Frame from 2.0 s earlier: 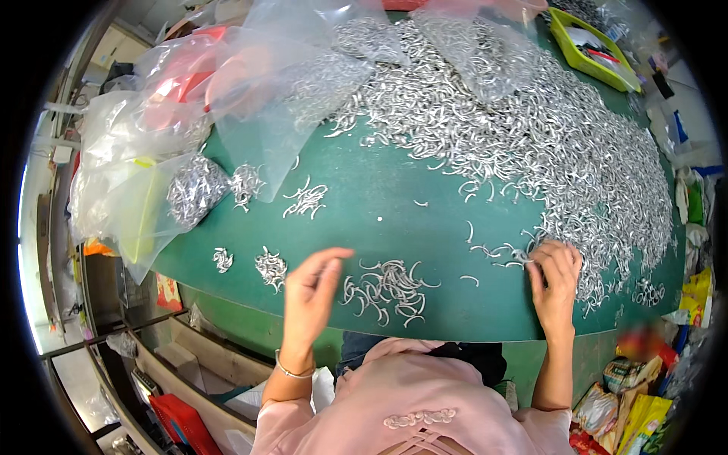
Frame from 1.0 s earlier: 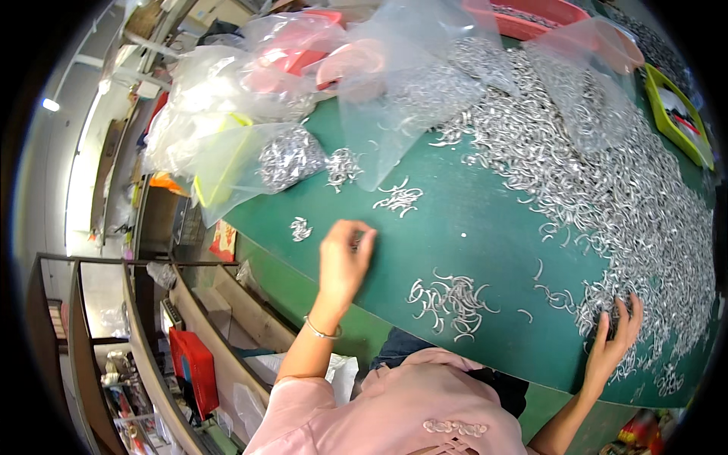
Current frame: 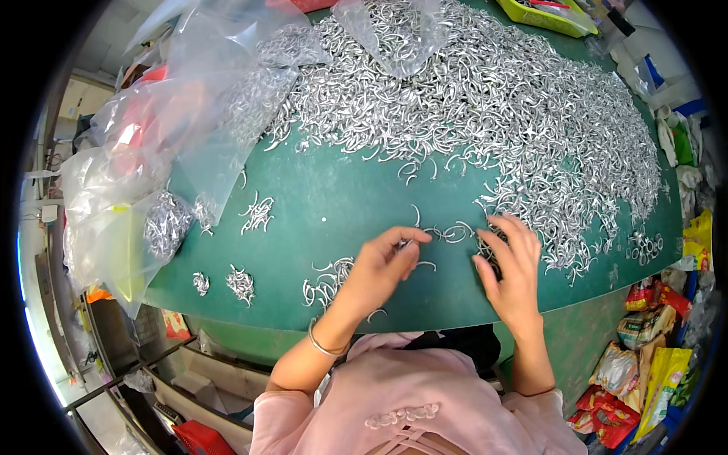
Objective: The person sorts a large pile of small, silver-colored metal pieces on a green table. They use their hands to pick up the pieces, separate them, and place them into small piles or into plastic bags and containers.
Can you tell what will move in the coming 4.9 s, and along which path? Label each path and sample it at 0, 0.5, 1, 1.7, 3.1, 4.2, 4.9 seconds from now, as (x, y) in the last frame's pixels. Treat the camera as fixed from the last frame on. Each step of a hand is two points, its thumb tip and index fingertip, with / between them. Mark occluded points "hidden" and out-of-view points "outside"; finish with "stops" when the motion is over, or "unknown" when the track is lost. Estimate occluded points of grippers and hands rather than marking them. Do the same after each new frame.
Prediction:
pinch of silver metal pieces: (404, 242) (323, 232) (264, 220) hidden hidden hidden hidden
pinch of silver metal pieces: hidden hidden hidden hidden (443, 273) (392, 251) (336, 234)
left hand: (415, 251)/(426, 237) (309, 223)/(334, 215) (267, 223)/(271, 205) (235, 275)/(238, 266) (438, 280)/(440, 261) (385, 260)/(384, 253) (333, 243)/(329, 237)
right hand: (480, 257)/(483, 240) (491, 258)/(495, 235) (494, 256)/(497, 233) (497, 255)/(497, 233) (474, 285)/(477, 273) (457, 294)/(463, 287) (441, 269)/(444, 261)

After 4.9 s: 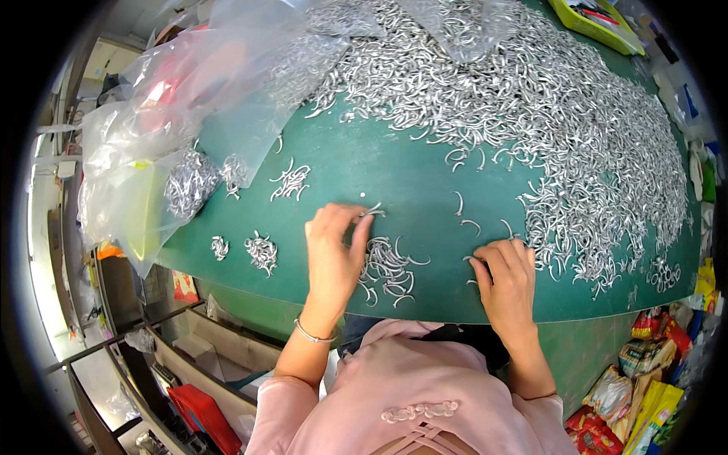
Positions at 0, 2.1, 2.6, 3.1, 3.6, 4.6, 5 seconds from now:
left hand: (367, 221)/(365, 214) (413, 279)/(424, 262) (413, 276)/(423, 260) (409, 273)/(418, 257) (439, 269)/(449, 255) (455, 265)/(467, 252) (472, 274)/(480, 254)
right hand: (473, 262)/(478, 255) (464, 242)/(459, 233) (475, 263)/(477, 247) (432, 204)/(436, 200) (475, 263)/(478, 249) (491, 269)/(492, 256) (494, 259)/(499, 247)

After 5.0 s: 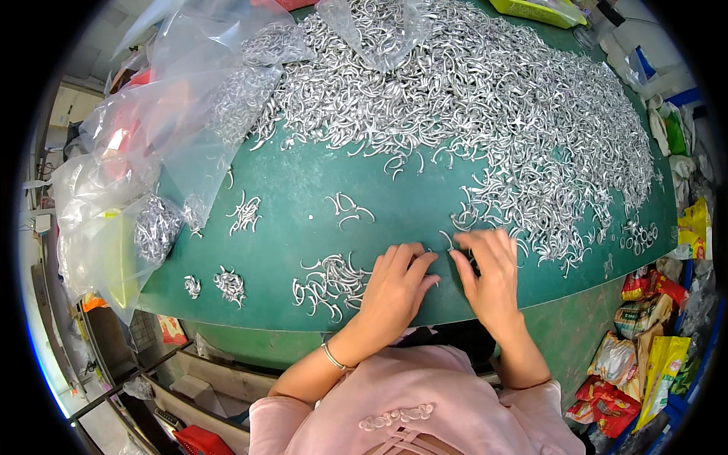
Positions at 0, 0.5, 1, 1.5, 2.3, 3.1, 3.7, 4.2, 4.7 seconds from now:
short silver metal piece: hidden hidden hidden hidden hidden (353, 248) (220, 264) hidden hidden
left hand: (431, 275)/(435, 255) (431, 284)/(438, 266) (431, 296)/(432, 275) (422, 298)/(432, 281) (412, 299)/(421, 276) (342, 255)/(338, 247) (219, 270)/(214, 271) (233, 249)/(225, 234) (424, 300)/(429, 274)
right hand: (452, 257)/(454, 245) (464, 274)/(470, 259) (479, 259)/(486, 244) (469, 262)/(471, 247) (468, 260)/(474, 253) (421, 258)/(420, 250) (439, 254)/(437, 251) (465, 282)/(466, 261) (436, 288)/(440, 276)

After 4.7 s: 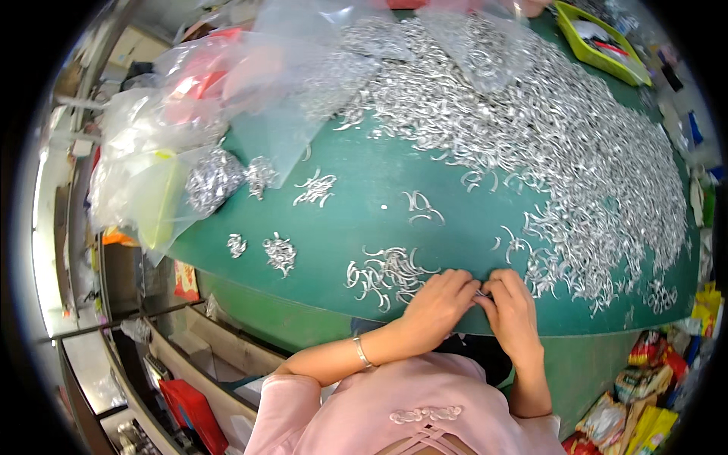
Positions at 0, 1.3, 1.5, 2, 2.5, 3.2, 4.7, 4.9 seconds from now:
small bunch of silver metal pieces: (480, 292) (485, 278) (488, 276) (483, 290) (451, 274) (402, 250) (310, 189) hidden
left hand: (467, 310)/(479, 285) (479, 278)/(489, 260) (477, 280)/(488, 261) (475, 273)/(494, 279) (450, 262)/(466, 254) (387, 232)/(414, 228) (312, 196)/(315, 173) (326, 232)/(331, 212)
right hand: (480, 300)/(487, 290) (494, 285)/(498, 282) (491, 296)/(497, 287) (488, 293)/(492, 289) (489, 310)/(497, 297) (486, 279)/(486, 263) (455, 233)/(448, 221) (445, 233)/(438, 206)

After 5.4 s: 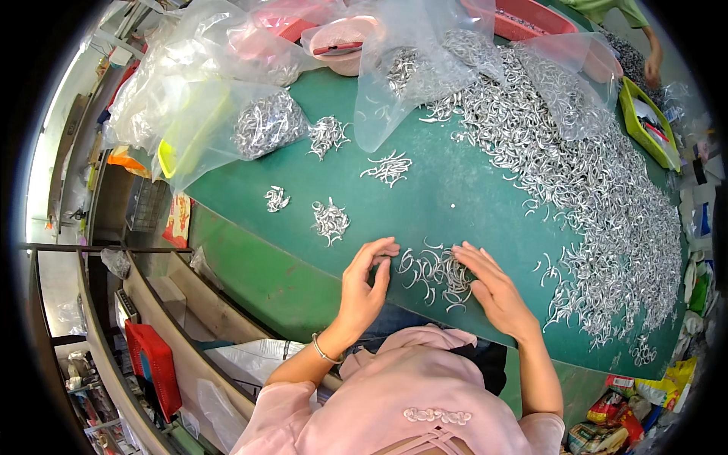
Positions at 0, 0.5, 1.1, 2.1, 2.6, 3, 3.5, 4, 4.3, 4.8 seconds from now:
handful of curved silver metal pieces: (438, 273) (451, 273) (448, 272) (436, 275) (448, 290) (438, 305) (438, 321) (433, 328) (429, 333) (447, 294)
left hand: (388, 264)/(393, 240) (420, 275)/(431, 242) (424, 339)/(434, 332) (440, 289)/(474, 324) (438, 283)/(477, 324) (433, 288)/(461, 307) (446, 300)/(463, 317) (449, 314)/(455, 322) (451, 311)/(454, 322) (454, 267)/(465, 277)
right hand: (468, 283)/(460, 253) (501, 266)/(495, 236) (492, 272)/(490, 242) (429, 311)/(420, 281) (442, 313)/(444, 262) (435, 333)/(426, 311) (432, 358)/(420, 347) (423, 357)/(416, 342) (426, 369)/(419, 355) (498, 335)/(515, 311)

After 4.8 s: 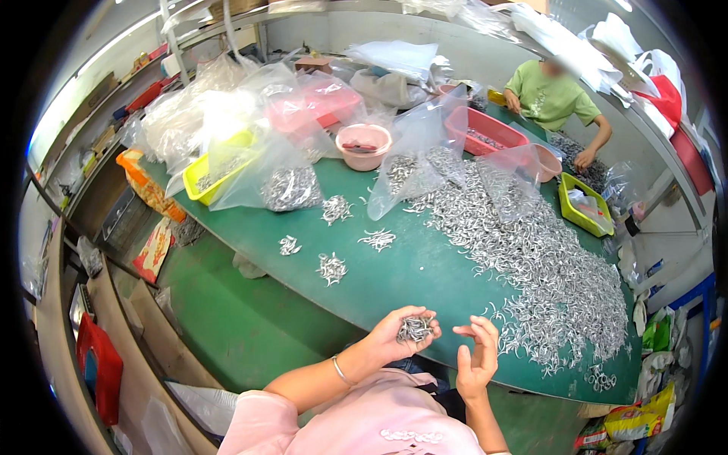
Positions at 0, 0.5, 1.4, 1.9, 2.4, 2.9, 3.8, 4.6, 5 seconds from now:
handful of curved silver metal pieces: (415, 329) (484, 252) hidden hidden hidden hidden hidden hidden hidden
clear plastic bag of metal pieces: (510, 184) (510, 184) (509, 185) (512, 153) (511, 152) stops
loose batch of silver metal pieces: hidden hidden hidden hidden hidden hidden (488, 305) (473, 309) (469, 310)
left hand: (421, 307)/(429, 314) (490, 234)/(496, 238) (491, 189)/(480, 187) (490, 115)/(486, 125) (483, 114)/(489, 123) (483, 222)/(484, 218) (469, 308)/(486, 294) (442, 320)/(467, 305) (445, 317)/(462, 301)
right hand: (459, 346)/(469, 324) (495, 329)/(500, 318) (510, 224)/(526, 214) (551, 146)/(543, 159) (549, 138)/(539, 145) (546, 254)/(545, 247) (472, 323)/(495, 303) (456, 347)/(471, 318) (474, 332)/(482, 309)

